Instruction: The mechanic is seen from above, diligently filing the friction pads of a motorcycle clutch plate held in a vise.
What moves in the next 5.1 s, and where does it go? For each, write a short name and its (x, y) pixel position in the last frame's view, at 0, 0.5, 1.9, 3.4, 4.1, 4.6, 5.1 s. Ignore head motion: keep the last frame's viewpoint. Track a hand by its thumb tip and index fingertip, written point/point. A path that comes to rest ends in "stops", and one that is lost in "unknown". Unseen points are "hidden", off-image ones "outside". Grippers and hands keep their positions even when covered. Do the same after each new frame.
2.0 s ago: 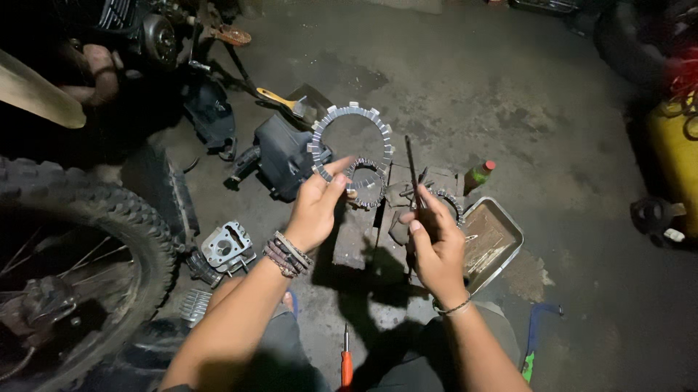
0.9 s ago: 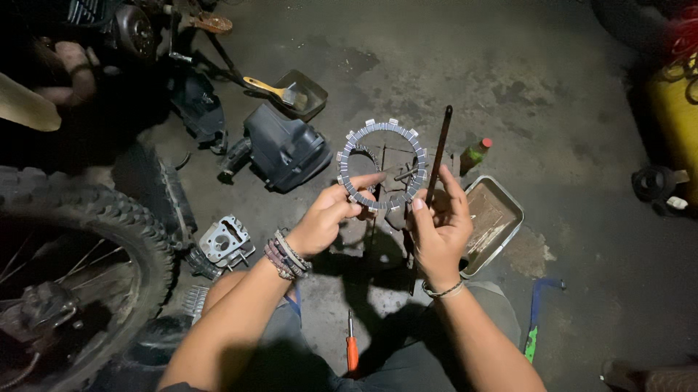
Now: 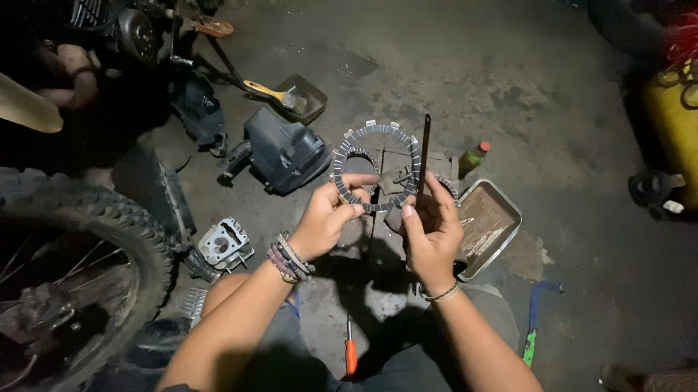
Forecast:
toothed clutch friction plate ring: (376, 168) (383, 168) (330, 140) (337, 146) (316, 133) (334, 143) (331, 141)
thin rusty hacksaw blade: (420, 203) (421, 201) (385, 212) (379, 209) (382, 203) (379, 209) (379, 208)
left hand: (361, 207)/(375, 178) (368, 201)/(378, 187) (335, 174)/(345, 177) (343, 178)/(352, 180) (326, 168)/(334, 171) (343, 180)/(349, 183) (340, 179)/(346, 181)
right hand: (410, 207)/(431, 175) (411, 203)/(434, 171) (387, 217)/(383, 188) (384, 220)/(367, 200) (391, 218)/(377, 195) (387, 224)/(370, 199) (388, 223)/(369, 200)

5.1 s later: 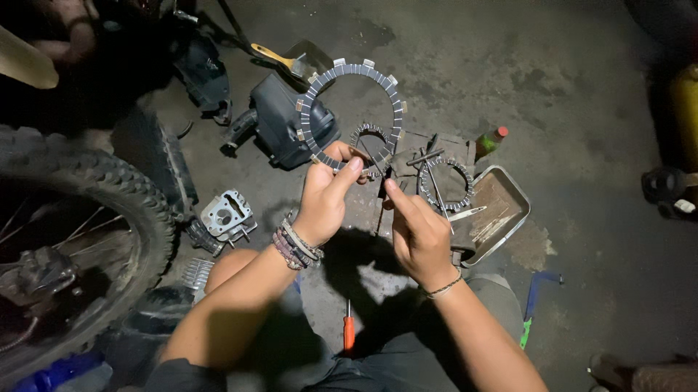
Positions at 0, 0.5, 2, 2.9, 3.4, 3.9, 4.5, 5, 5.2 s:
toothed clutch friction plate ring: (350, 117) (342, 114) (360, 127) (355, 125) (335, 115) (300, 96) (327, 108) (341, 115) (340, 114)
left hand: (357, 159)/(363, 161) (351, 155)/(358, 158) (367, 167)/(375, 166) (364, 165)/(371, 162) (342, 149)/(349, 151) (313, 132)/(320, 131) (342, 149)/(350, 151) (350, 157)/(358, 160) (348, 156)/(356, 160)

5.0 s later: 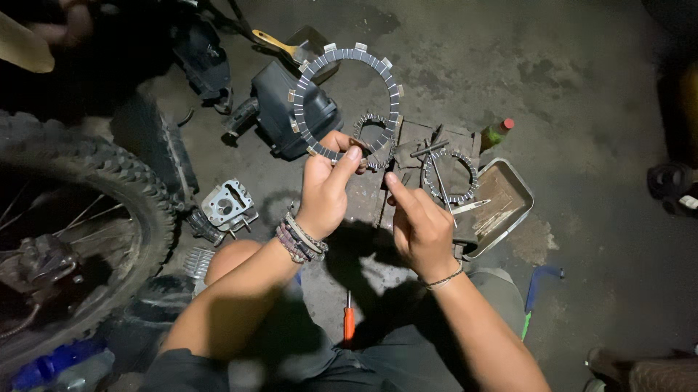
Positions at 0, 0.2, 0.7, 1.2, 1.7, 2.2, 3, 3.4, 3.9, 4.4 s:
toothed clutch friction plate ring: (346, 103) (345, 103) (327, 93) (342, 104) (356, 112) (355, 113) (313, 89) (344, 107) (347, 108) (334, 102)
thin rusty hacksaw blade: (396, 185) (395, 185) (391, 185) (398, 186) (395, 185) (392, 183) (411, 179) (397, 187) stops
left hand: (355, 147)/(363, 150) (353, 146)/(360, 151) (338, 136)/(346, 136) (352, 146)/(360, 146) (364, 154)/(370, 157) (365, 155)/(370, 158) (328, 133)/(337, 131) (355, 149)/(361, 153) (357, 151)/(362, 157) (345, 143)/(351, 146)
right hand: (405, 202)/(387, 178) (407, 204)/(389, 179) (408, 205)/(385, 180) (410, 205)/(391, 179) (407, 202)/(389, 177) (410, 203)/(387, 178) (415, 198)/(405, 173) (404, 203)/(391, 179) stops

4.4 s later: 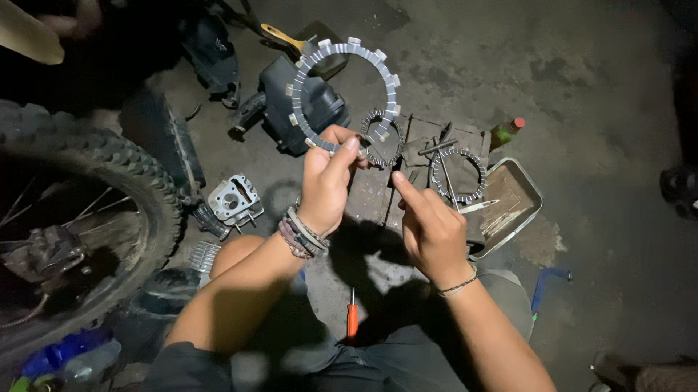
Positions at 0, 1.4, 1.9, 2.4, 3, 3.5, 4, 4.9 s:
toothed clutch friction plate ring: (344, 98) (377, 105) (408, 140) (371, 120) (363, 115) (353, 110) (359, 113) (318, 87)
thin rusty hacksaw blade: (401, 183) (425, 174) (452, 182) (419, 175) (404, 178) (403, 180) stops
left hand: (353, 139)/(359, 143) (374, 149)/(382, 148) (408, 182)/(408, 185) (371, 152)/(374, 171) (367, 149)/(371, 167) (363, 147)/(367, 165) (364, 150)/(366, 169) (329, 124)/(337, 142)
right hand: (415, 204)/(396, 177) (415, 194)/(420, 159) (444, 178)/(485, 145) (422, 199)/(416, 161) (413, 203)/(396, 172) (414, 207)/(395, 175) (413, 204)/(391, 175) (419, 211)/(398, 181)

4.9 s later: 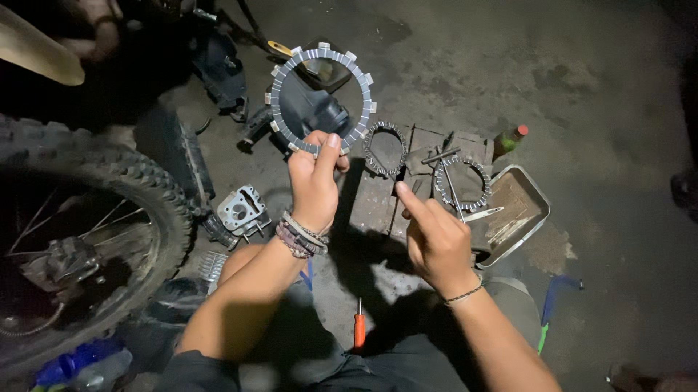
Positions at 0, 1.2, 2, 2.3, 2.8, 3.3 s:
toothed clutch friction plate ring: (321, 101) (352, 118) (361, 123) (363, 121) (357, 124) (348, 118)
left hand: (332, 136)/(340, 152) (361, 153)/(364, 174) (367, 160)/(370, 182) (368, 159)/(371, 180) (367, 162)/(371, 185) (358, 154)/(360, 177)

